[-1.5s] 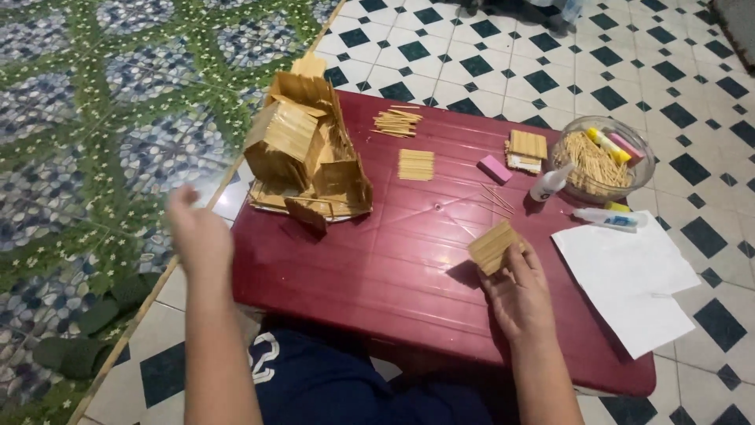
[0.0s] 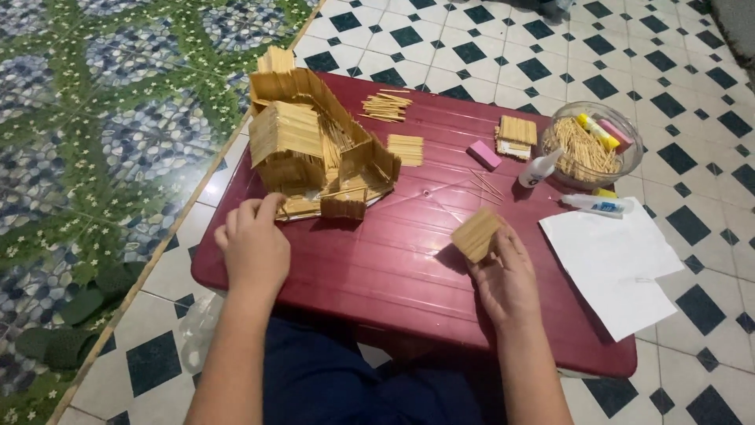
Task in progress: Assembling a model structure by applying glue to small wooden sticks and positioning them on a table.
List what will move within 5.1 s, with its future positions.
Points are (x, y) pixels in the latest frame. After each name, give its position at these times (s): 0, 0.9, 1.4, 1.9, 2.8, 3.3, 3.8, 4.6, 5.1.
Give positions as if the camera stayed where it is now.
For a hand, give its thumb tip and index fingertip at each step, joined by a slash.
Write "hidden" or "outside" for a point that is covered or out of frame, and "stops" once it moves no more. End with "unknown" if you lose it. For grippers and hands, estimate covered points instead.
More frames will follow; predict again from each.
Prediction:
wooden stick house model: (316, 144) (330, 146) (341, 144) (345, 134) stops
square wooden stick panel: (478, 235) (475, 234) (471, 234) (342, 197) stops
flat pale wooden stick panel: (406, 150) (406, 150) (437, 136) hidden hidden hidden hidden hidden hidden
left hand: (269, 229)/(282, 198) (284, 230)/(309, 205) (311, 226)/(336, 210) (298, 222)/(320, 204) (300, 223)/(322, 199) stops
right hand: (504, 229)/(499, 220) (502, 230)/(497, 216) (498, 229)/(495, 215) (357, 203)/(350, 190) (352, 199)/(347, 189) (353, 198)/(349, 175) (351, 198)/(351, 179) (352, 203)/(351, 182) (351, 204)/(349, 186)

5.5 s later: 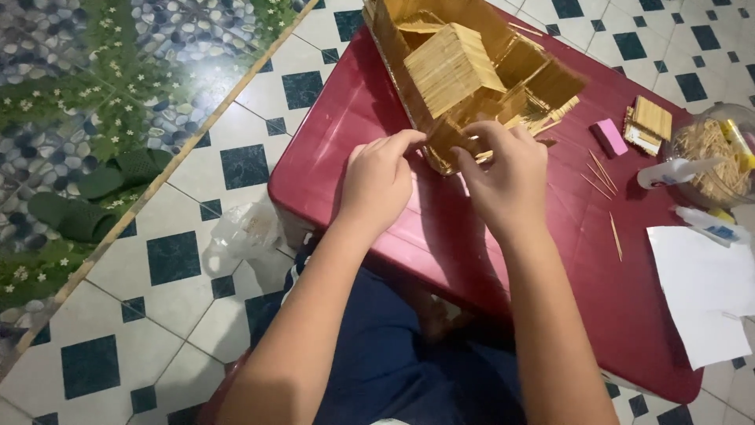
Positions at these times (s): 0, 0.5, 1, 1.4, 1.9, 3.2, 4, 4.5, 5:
left hand: (392, 162)/(422, 139) (395, 160)/(421, 136) (405, 155)/(421, 137) (404, 154)/(421, 136) (402, 151)/(420, 134) (404, 153)/(420, 144) (406, 147)/(421, 136) (442, 138)/(459, 122) (435, 144)/(455, 128)
right hand: (455, 157)/(465, 137) (451, 157)/(464, 139) (458, 160)/(462, 142) (460, 158)/(467, 141) (453, 158)/(465, 123) (468, 197)/(497, 171) (446, 155)/(459, 152) (447, 166)/(457, 159) (441, 167)/(469, 147)

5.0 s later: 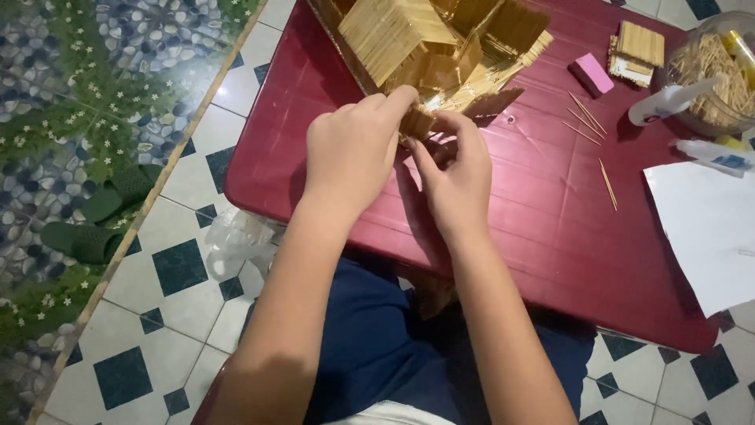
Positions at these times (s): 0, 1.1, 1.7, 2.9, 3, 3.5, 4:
square wooden stick panel: (416, 122) (445, 120) (440, 130) (442, 132) (444, 134) (441, 132) (439, 130)
left hand: (392, 120)/(411, 100) (411, 136)/(420, 112) (453, 127)/(459, 118) (448, 135)/(453, 122) (449, 135)/(455, 124) (445, 133)/(452, 121) (442, 132)/(446, 118)
right hand: (405, 144)/(432, 117) (501, 179)/(518, 164) (502, 181)/(516, 166) (496, 179)/(512, 163) (496, 180)/(512, 162) (494, 179)/(509, 163) (489, 179)/(507, 161)

